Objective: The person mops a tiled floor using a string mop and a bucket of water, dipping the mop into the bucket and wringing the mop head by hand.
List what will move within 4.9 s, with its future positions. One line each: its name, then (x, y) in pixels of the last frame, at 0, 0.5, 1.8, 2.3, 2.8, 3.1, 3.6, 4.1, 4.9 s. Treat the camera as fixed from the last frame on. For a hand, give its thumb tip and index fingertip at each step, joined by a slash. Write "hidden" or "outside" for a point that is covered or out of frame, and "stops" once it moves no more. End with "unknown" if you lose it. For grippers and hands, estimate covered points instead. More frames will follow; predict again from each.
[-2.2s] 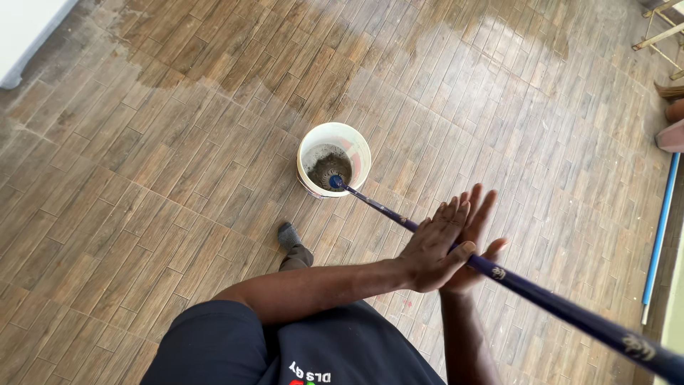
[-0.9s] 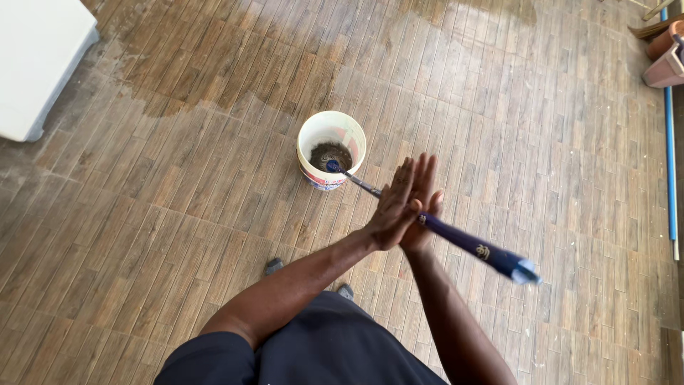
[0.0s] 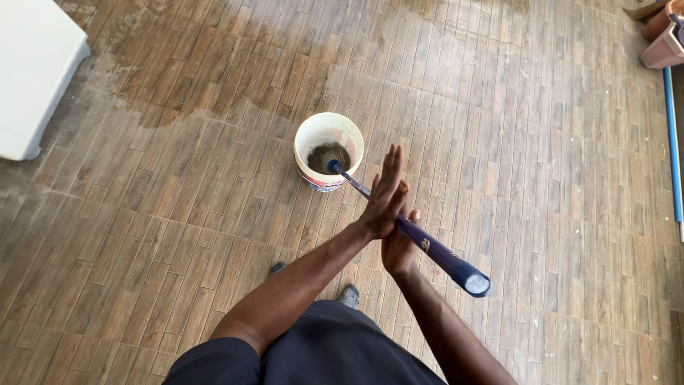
string mop with purple-blue handle: (366, 192) (369, 191) (358, 201) (342, 200) (358, 209) (362, 217) (374, 211) (342, 208) (355, 212)
left hand: (404, 189)/(396, 149) (402, 198)/(394, 155) (364, 209)/(359, 187) (353, 202)/(347, 201) (358, 209)/(354, 193) (375, 204)/(363, 212) (395, 211)/(387, 221) (364, 221)/(358, 218) (376, 233)/(373, 214)
right hand: (419, 211)/(401, 184) (433, 194)/(418, 158) (399, 212)/(391, 223) (366, 209)/(356, 221) (471, 245)/(466, 266) (457, 280)/(451, 282) (472, 278)/(466, 295) (375, 237)/(365, 240) (401, 253)/(390, 256)

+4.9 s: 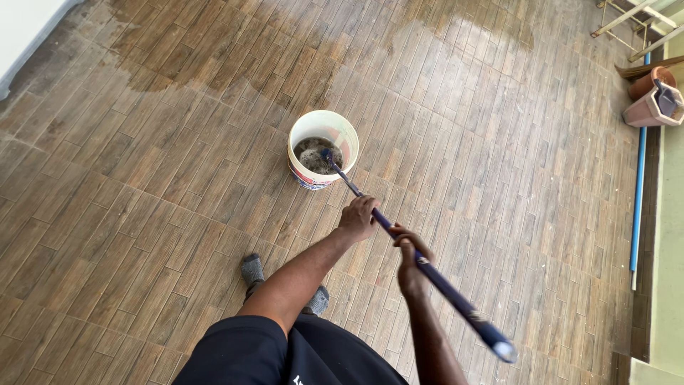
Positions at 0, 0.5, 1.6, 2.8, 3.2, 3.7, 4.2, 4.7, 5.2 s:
string mop with purple-blue handle: (361, 198) (392, 199) (257, 173) (293, 150) (313, 147) (336, 143) (362, 89) (371, 90) (373, 118)
left hand: (377, 221)/(377, 203) (421, 217)/(420, 213) (283, 150)/(277, 151) (297, 138)/(295, 142) (323, 147)/(318, 138) (349, 128)/(348, 132) (361, 91)/(363, 99) (356, 70)/(386, 80) (371, 90)/(386, 96)
right hand: (404, 240)/(392, 242) (566, 302)/(541, 309) (312, 181)/(310, 173) (275, 164)/(277, 170) (284, 168)/(282, 166) (372, 111)/(368, 116) (376, 67)/(361, 75) (371, 80)/(369, 89) (396, 105)/(382, 111)

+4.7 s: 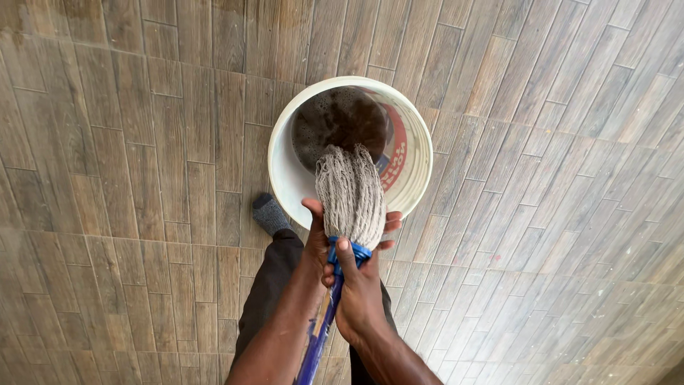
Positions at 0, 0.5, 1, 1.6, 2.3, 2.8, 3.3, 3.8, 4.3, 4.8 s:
string mop with purple-blue handle: (342, 265) (361, 257) (344, 246) (385, 243) (381, 230) (386, 246) (374, 235) (388, 233) (396, 224) (381, 253)
left hand: (305, 197)/(381, 198) (352, 193)/(388, 193) (305, 197)/(379, 182) (410, 208)/(393, 184) (350, 173)/(379, 175) (362, 184)/(397, 182) (330, 177)/(381, 181) (402, 197)/(410, 193) (408, 185)/(372, 174) (367, 200)/(411, 203)
right hand: (341, 238)/(342, 239) (411, 178)/(385, 180) (390, 132)/(370, 134) (382, 118)/(394, 118) (401, 116)/(408, 99) (404, 133)/(387, 128) (424, 116)/(401, 114) (409, 105)/(407, 110) (383, 120)/(404, 104) (426, 131)/(405, 120)

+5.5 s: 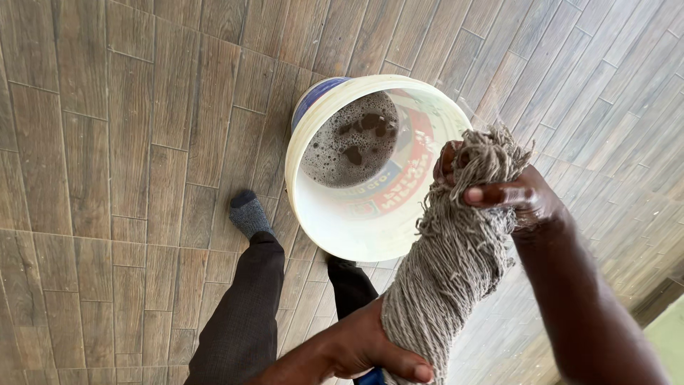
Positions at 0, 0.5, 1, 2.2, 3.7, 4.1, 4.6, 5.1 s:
string mop with purple-blue handle: (422, 326) (382, 280) (377, 260) (446, 324) (379, 303) (366, 340) outside outside
left hand: (411, 359)/(427, 292) (416, 259)/(389, 210) (409, 235)/(382, 191) (389, 300)/(444, 296) (410, 268)/(390, 233) (399, 296)/(376, 256) (395, 375)/outside outside
right hand: (478, 188)/(449, 151) (392, 173)/(403, 149) (413, 146)/(429, 135) (516, 223)/(488, 159) (374, 221)/(388, 216) (371, 216)/(392, 197) (453, 293)/(434, 261) (486, 348)/(481, 317)

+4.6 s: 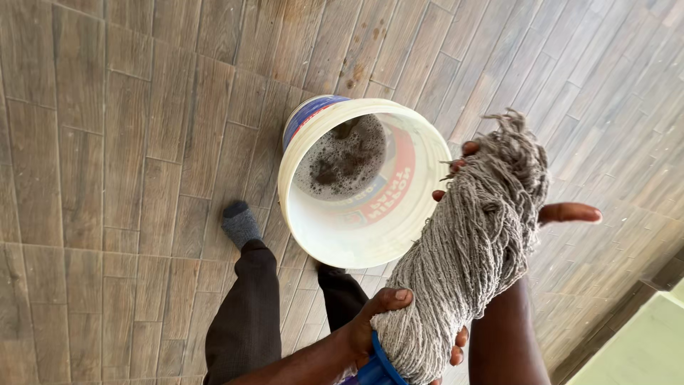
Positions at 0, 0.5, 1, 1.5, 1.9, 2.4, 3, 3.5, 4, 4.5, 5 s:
string mop with purple-blue handle: (411, 342) (515, 363) (354, 265) (347, 255) (336, 266) outside outside outside hidden hidden hidden
left hand: (404, 290)/(450, 323) outside/(474, 351) (380, 235)/(350, 194) (368, 225)/(344, 195) (362, 236)/(335, 203) (206, 329)/(245, 277) outside unknown
right hand: (456, 212)/(436, 192) (494, 265)/(486, 240) (356, 161)/(369, 140) (340, 152)/(355, 127) (343, 156)/(360, 136) (317, 180)/(325, 156) outside outside unknown

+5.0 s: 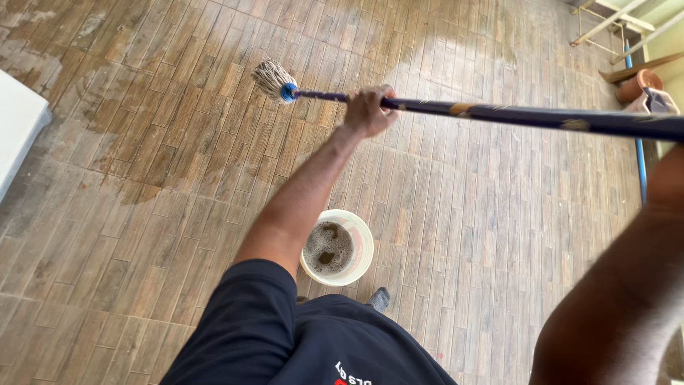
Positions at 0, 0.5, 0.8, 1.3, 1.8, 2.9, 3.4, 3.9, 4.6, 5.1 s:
string mop with purple-blue handle: (369, 102) (400, 160) (398, 149) (399, 128) (411, 121) (475, 91) (437, 137) (475, 92) (549, 50) (478, 106)
left hand: (395, 109)/(390, 107) (404, 165)/(400, 164) (395, 158)/(388, 160) (399, 139)/(395, 143) (394, 130)/(394, 132) (466, 100)/(458, 108) (419, 143)/(413, 149) (443, 105)/(438, 108) (546, 73)/(531, 71) (460, 119)/(455, 123)
right hand: outside (514, 151)/(506, 161) (499, 142)/(490, 154) (522, 78)/(514, 87) (520, 47)/(520, 56) (605, 37)/(600, 43) (535, 69)/(532, 78) (600, 49)/(600, 64) outside (602, 33)/(597, 45)

